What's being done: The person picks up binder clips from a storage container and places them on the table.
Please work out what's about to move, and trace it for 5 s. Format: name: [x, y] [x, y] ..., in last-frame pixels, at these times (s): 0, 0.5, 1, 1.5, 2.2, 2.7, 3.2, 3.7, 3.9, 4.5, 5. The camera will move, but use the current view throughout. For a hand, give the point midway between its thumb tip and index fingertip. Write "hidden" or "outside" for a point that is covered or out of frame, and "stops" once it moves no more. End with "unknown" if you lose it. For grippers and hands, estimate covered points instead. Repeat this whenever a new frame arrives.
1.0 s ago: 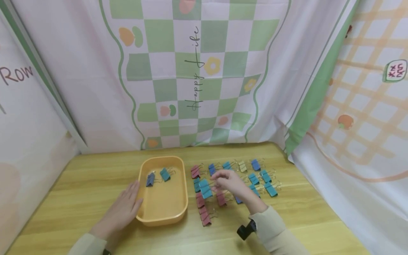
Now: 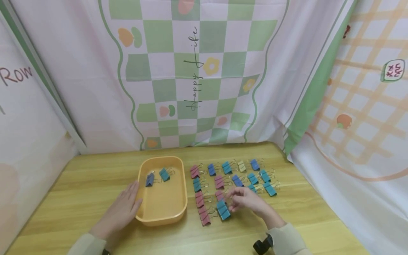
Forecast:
right hand: [237, 199] [237, 202] [240, 195] [234, 175] [204, 159] [188, 157] [179, 163] [175, 167] [174, 167] stops

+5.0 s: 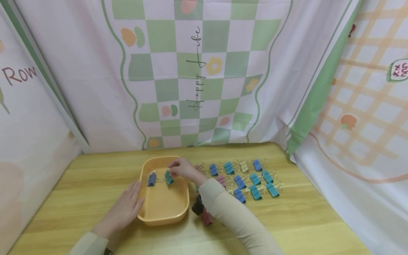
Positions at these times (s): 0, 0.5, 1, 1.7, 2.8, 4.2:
teal binder clip: [169, 178] [173, 176] [183, 180] [203, 184] [244, 202] [246, 211]
right hand: [177, 170] [183, 167] [194, 171] [216, 173] [257, 190] [259, 200]

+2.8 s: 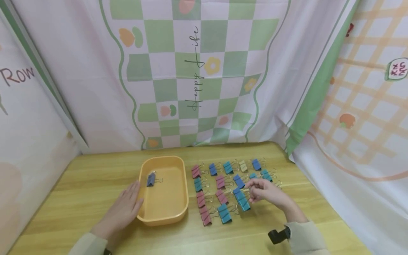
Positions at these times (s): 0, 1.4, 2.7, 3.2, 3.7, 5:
teal binder clip: [243, 202] [245, 210] stops
right hand: [256, 190] [258, 200] [214, 149] [182, 151] [163, 164] [161, 172]

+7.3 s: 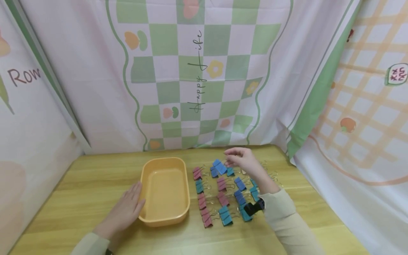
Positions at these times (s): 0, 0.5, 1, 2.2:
blue binder clip: [220, 167] [240, 177] [258, 194] [264, 210]
right hand: [234, 155] [256, 165] [272, 180] [280, 191]

